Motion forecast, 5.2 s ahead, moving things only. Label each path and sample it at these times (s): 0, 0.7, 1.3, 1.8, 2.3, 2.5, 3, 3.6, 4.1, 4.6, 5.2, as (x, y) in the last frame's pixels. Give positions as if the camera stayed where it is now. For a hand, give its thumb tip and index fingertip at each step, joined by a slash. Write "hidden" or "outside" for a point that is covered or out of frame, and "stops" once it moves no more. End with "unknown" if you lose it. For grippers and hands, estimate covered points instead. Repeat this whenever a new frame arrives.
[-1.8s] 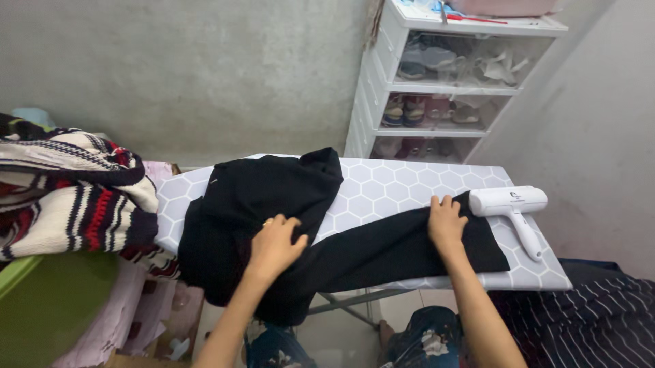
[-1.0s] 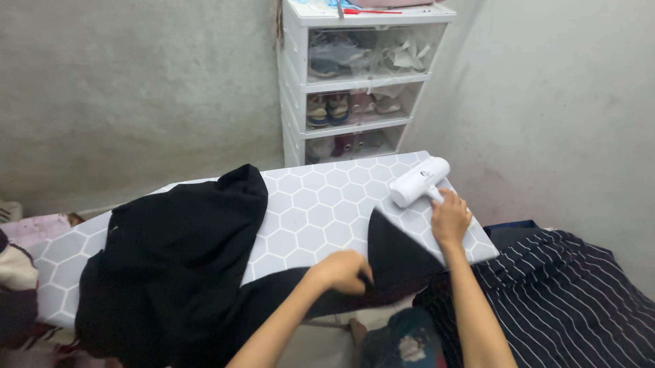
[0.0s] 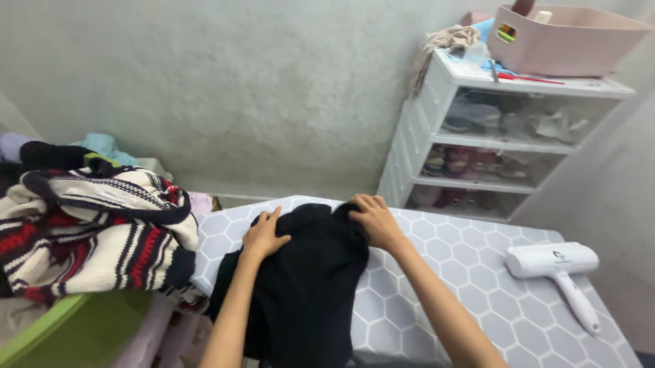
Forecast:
black trousers: (302, 281) (326, 258) (321, 262) (310, 265) (358, 263) (359, 271) (368, 272) (364, 277) (371, 276) (363, 279) (363, 279)
white lint roller: (553, 262) (553, 262) (558, 262) (559, 252) (559, 252) (559, 252) (559, 252) (559, 252) (531, 238) (584, 194) (643, 307)
left hand: (288, 238)/(277, 207) (248, 205)/(241, 198) (402, 292)/(400, 261) (382, 256)/(379, 249) (397, 295)/(388, 279) (414, 303)/(397, 295) (431, 336)/(425, 324) (423, 275)/(419, 251) (425, 276)/(422, 246) (426, 277)/(422, 248) (420, 275)/(425, 252)
right hand: (357, 227)/(350, 217) (462, 220)/(463, 203) (564, 294)/(581, 284) (441, 261)/(451, 244) (589, 267)/(595, 256) (577, 318)/(576, 301) (611, 336)/(634, 346) (556, 276)/(590, 267) (526, 259)/(544, 254) (561, 210)/(575, 205) (610, 315)/(632, 326)

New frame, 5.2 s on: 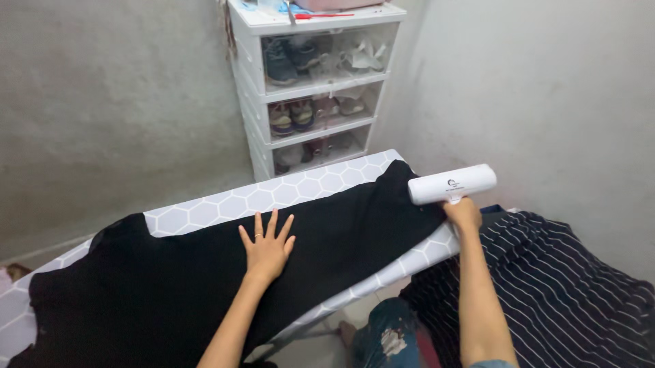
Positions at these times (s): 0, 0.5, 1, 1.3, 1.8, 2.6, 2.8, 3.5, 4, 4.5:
black trousers: (220, 276) (220, 276) (258, 278) (252, 287) (238, 282) (200, 299) (200, 299) (200, 299) (244, 281) (251, 281)
white lint roller: (452, 186) (451, 184) (198, 241) (201, 243) (208, 236) (77, 301) (85, 296) (285, 244) (84, 318) (231, 270)
left hand: (292, 240)/(290, 217) (286, 234)/(285, 213) (95, 251)/(107, 238) (70, 309)/(32, 329) (76, 315)/(67, 298) (99, 318)/(75, 286) (100, 319)/(82, 286) (91, 303)/(75, 284) (63, 307)/(41, 308) (66, 303)/(37, 298)
right hand: (440, 201)/(455, 202) (441, 204)/(453, 202) (233, 236)/(224, 222) (232, 237)/(231, 226) (239, 234)/(240, 217) (114, 285)/(119, 264) (117, 275)/(128, 262) (303, 226)/(318, 231) (107, 286)/(143, 275) (256, 240)/(275, 244)

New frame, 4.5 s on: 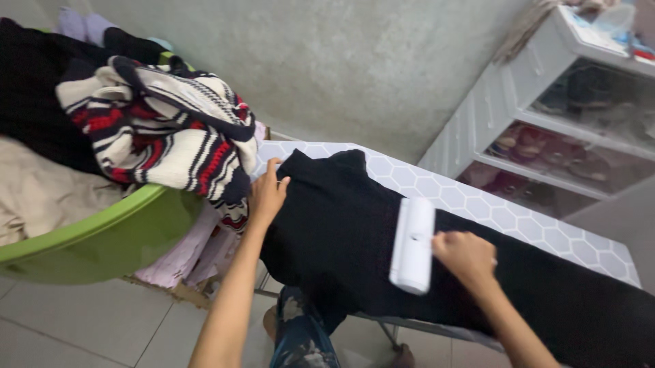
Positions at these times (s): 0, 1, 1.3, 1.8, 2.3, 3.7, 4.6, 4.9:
black trousers: (420, 266) (414, 263) (411, 255) (418, 237) (416, 248) (402, 245) stops
white lint roller: (414, 245) (437, 220) (460, 209) (460, 200) (461, 200) (427, 256) (500, 277) (494, 268)
left hand: (289, 178)/(279, 162) (287, 171)/(278, 174) (297, 154)/(288, 156) (300, 139)/(290, 141) (313, 149)/(313, 134) (346, 195)/(351, 178) (348, 193)/(354, 175) (356, 195)/(361, 174)
right hand: (441, 234)/(449, 248) (452, 218)/(461, 230) (458, 231)/(483, 228) (457, 218)/(483, 222) (460, 220)/(483, 224) (458, 248)/(463, 255) (525, 270)/(542, 273) (520, 258)/(538, 259)

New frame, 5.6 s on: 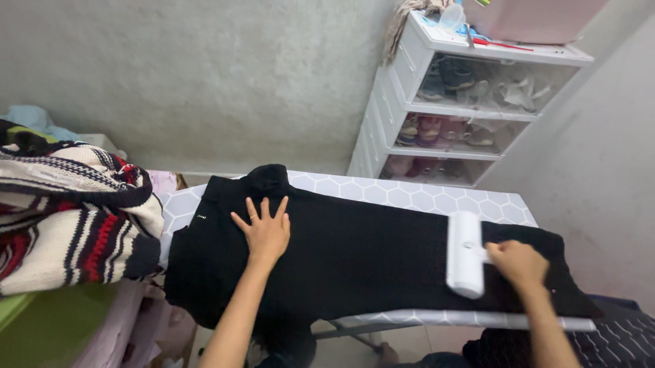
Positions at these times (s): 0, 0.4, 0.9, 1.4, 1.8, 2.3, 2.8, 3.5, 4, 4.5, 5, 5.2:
white lint roller: (467, 255) (320, 228) (455, 248) (356, 244) (511, 273) (362, 235) (464, 242) (405, 225) (469, 234) (327, 239) (465, 248) (361, 230)
left hand: (286, 216)/(284, 197) (285, 216)/(282, 197) (285, 215)/(283, 196) (341, 230)/(336, 211) (343, 231)/(338, 209) (342, 230)/(338, 208) (341, 228)/(338, 207) (324, 228)/(323, 203) (328, 218)/(321, 201) (289, 209)/(290, 186) (297, 208)/(297, 187) (265, 215)/(272, 189)
right hand: (489, 245)/(496, 248) (340, 210)/(350, 213) (478, 240)/(483, 241) (379, 225)/(385, 228) (536, 268)/(541, 274) (387, 219)/(395, 223) (482, 228)/(491, 230) (421, 205)/(429, 205) (491, 223)/(502, 224) (348, 219)/(357, 223) (488, 237)/(502, 244) (384, 213)/(393, 218)

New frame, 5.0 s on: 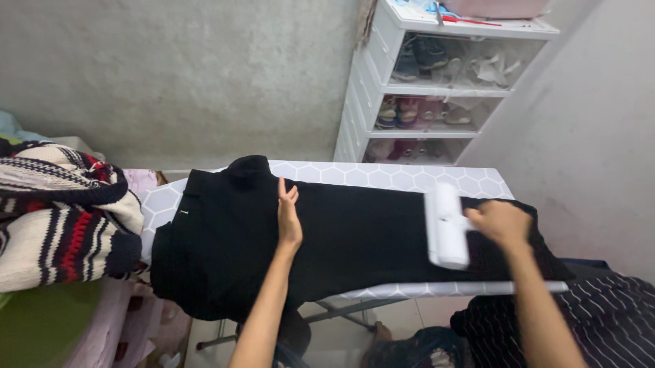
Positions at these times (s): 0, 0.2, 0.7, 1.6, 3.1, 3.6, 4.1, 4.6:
white lint roller: (447, 226) (345, 216) (388, 224) (434, 234) (384, 248) (418, 233) (434, 224) (492, 212)
left hand: (278, 199)/(278, 178) (247, 208)/(253, 182) (237, 209)/(250, 186) (320, 216)/(314, 196) (354, 215)/(360, 204) (385, 254)/(365, 205) (397, 263)/(370, 206) (396, 271)/(372, 206)
right hand: (468, 213)/(482, 220) (366, 198)/(376, 202) (406, 212)/(416, 214) (455, 219)/(463, 222) (399, 232)/(401, 235) (443, 216)/(450, 222) (453, 204)/(459, 210) (511, 197)/(525, 203)

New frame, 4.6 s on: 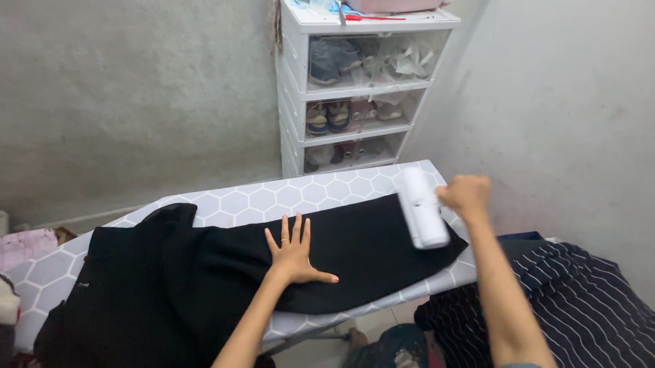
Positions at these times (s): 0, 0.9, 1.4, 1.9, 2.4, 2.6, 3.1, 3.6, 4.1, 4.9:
white lint roller: (423, 208) (414, 210) (368, 231) (368, 231) (366, 231) (443, 223) (363, 261) (433, 219) (425, 215) (461, 247)
left hand: (334, 286)/(304, 221) (332, 286)/(304, 219) (334, 284)/(303, 217) (332, 284)/(302, 221) (353, 291)/(327, 223) stops
right hand: (439, 189)/(453, 192) (429, 187)/(442, 189) (395, 207)/(400, 212) (460, 234)/(472, 230) (382, 214)/(387, 226) (458, 213)/(461, 218) (378, 232)/(389, 240) (450, 201)/(455, 210) (440, 197)/(444, 203) (481, 228)/(488, 245)

